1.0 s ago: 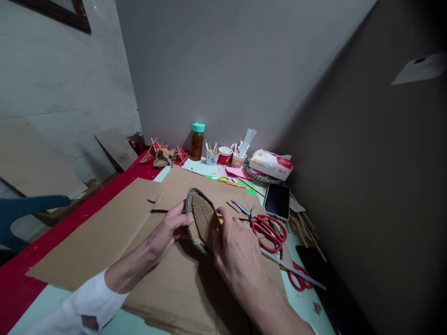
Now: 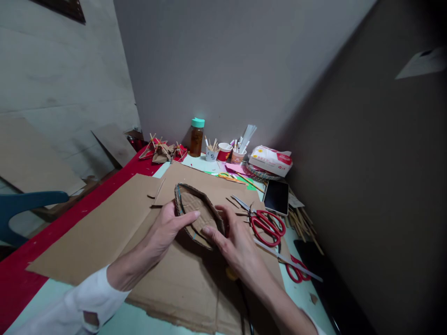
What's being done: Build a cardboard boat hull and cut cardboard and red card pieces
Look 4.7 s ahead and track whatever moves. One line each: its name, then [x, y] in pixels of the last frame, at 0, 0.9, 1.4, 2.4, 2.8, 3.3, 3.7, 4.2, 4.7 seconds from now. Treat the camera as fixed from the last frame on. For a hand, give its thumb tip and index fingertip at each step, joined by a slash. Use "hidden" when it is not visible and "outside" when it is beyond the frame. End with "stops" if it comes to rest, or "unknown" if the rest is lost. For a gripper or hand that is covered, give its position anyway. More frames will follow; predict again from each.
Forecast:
cardboard boat hull: [199, 215] [201, 224] [200, 239] [199, 262] [196, 266] [209, 245] [208, 254] [178, 253] [175, 240]
left hand: [202, 211]/[200, 203] [207, 213]/[202, 206] [207, 218]/[205, 214] [209, 214]/[210, 214] [207, 219]/[208, 219] [215, 226]/[218, 216] [214, 230]/[213, 215] [193, 232]/[193, 230] [168, 217]/[170, 220]
right hand: [207, 226]/[214, 208] [207, 230]/[215, 234] [201, 237]/[198, 225] [206, 234]/[203, 224] [203, 233]/[205, 234] [219, 217]/[218, 212] [220, 222]/[219, 212] [209, 224]/[212, 213] [236, 213]/[233, 210]

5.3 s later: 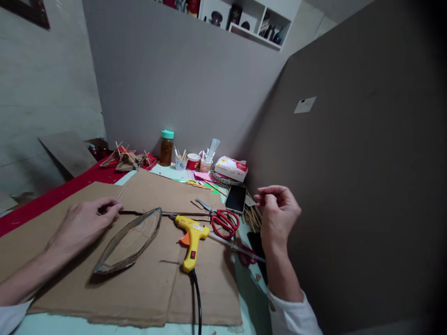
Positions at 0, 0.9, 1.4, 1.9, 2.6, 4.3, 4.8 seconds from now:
long cardboard strip with red printed back: [175, 187] [176, 189] [176, 188] [173, 182] [166, 169] [111, 147] [149, 184]
left hand: [121, 204]/[120, 209] [148, 200]/[162, 192] [153, 201]/[170, 190] unknown
right hand: [267, 196]/[263, 192] [266, 199]/[256, 196] [269, 199]/[259, 196] [222, 222]/[221, 214] [227, 195]/[226, 186] [200, 195]/[202, 191] [203, 176]/[198, 179]

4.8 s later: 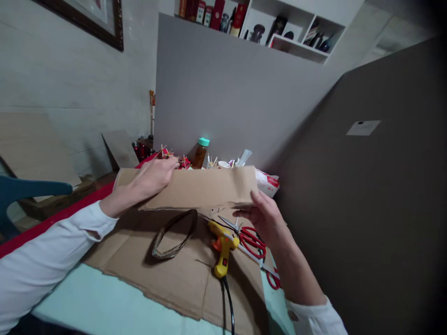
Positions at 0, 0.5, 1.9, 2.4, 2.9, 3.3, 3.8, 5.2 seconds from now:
long cardboard strip with red printed back: [191, 187] [217, 187] [269, 181] [269, 179] [268, 177] [231, 195] [217, 196] [210, 195]
tapered brown cardboard piece: [198, 201] [197, 201] [195, 169] [189, 147] [200, 185] [178, 194] stops
clear plastic set square: [215, 208] [215, 208] [225, 186] [191, 208] [151, 233] [151, 233] [151, 233] [195, 181]
left hand: [175, 167]/[176, 172] [175, 167]/[171, 164] [163, 155]/[164, 157] [151, 153]/[153, 155] [171, 170]/[172, 170] [157, 171]/[156, 173] [144, 207]/[140, 204] [189, 191]/[184, 190]
right hand: [249, 191]/[239, 191] [265, 215]/[266, 214] [307, 221]/[311, 228] unknown

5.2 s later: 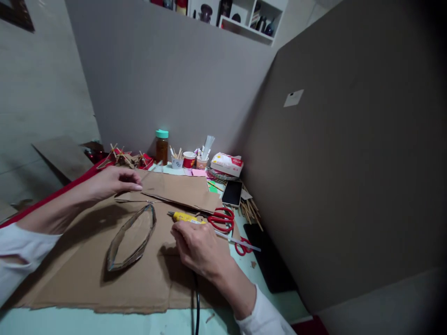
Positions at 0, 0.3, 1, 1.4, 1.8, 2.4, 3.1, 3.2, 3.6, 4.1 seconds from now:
clear plastic set square: [154, 177] [174, 194] [176, 194] [176, 194] [176, 194] [176, 194] [176, 194] [176, 194] [175, 195] [180, 193]
yellow hot glue gun: [189, 221] [189, 221] [189, 221] [188, 231] [196, 227] [202, 224] [198, 221] stops
left hand: [144, 188]/[139, 188] [165, 185]/[163, 184] outside [89, 220]/[90, 221] [79, 216]/[75, 213] [119, 220]/[120, 213] [132, 196]/[129, 191] [132, 196]/[130, 191] [133, 192]/[132, 191] [113, 189]/[111, 189]
right hand: [178, 235]/[173, 238] [182, 231]/[179, 233] [209, 207]/[204, 210] [183, 236]/[196, 219] [202, 235]/[202, 218] [210, 233]/[207, 221] [206, 217]/[207, 208] [202, 210]/[203, 199] [185, 206]/[185, 195] [199, 210]/[198, 222]

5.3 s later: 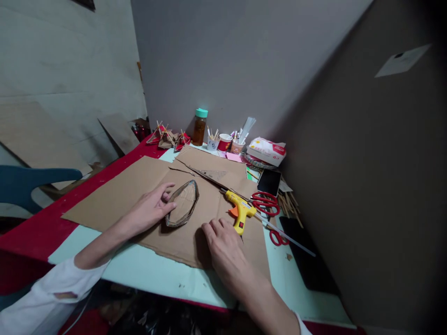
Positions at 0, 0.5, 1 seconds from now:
cardboard boat hull: [182, 205] [151, 199] [77, 184]
left hand: [178, 203]/[176, 187] [149, 199]/[150, 186] [70, 184]/[76, 171]
right hand: [214, 241]/[204, 239] [209, 278]/[199, 267] [190, 261]/[182, 248]

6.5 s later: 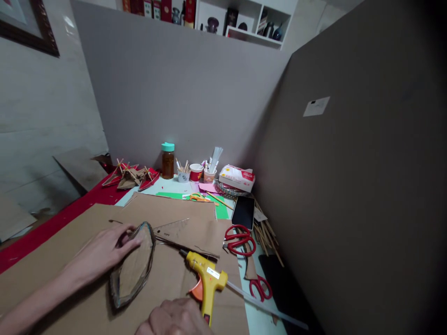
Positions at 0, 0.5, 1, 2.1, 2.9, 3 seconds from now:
cardboard boat hull: [133, 266] [133, 271] [135, 286] hidden [148, 301] [153, 305]
long cardboard strip with red printed back: [175, 221] [175, 221] [178, 220] [190, 207] [175, 216] [175, 216]
left hand: [141, 234]/[139, 234] [133, 240]/[133, 242] [137, 249]/[137, 250] unknown

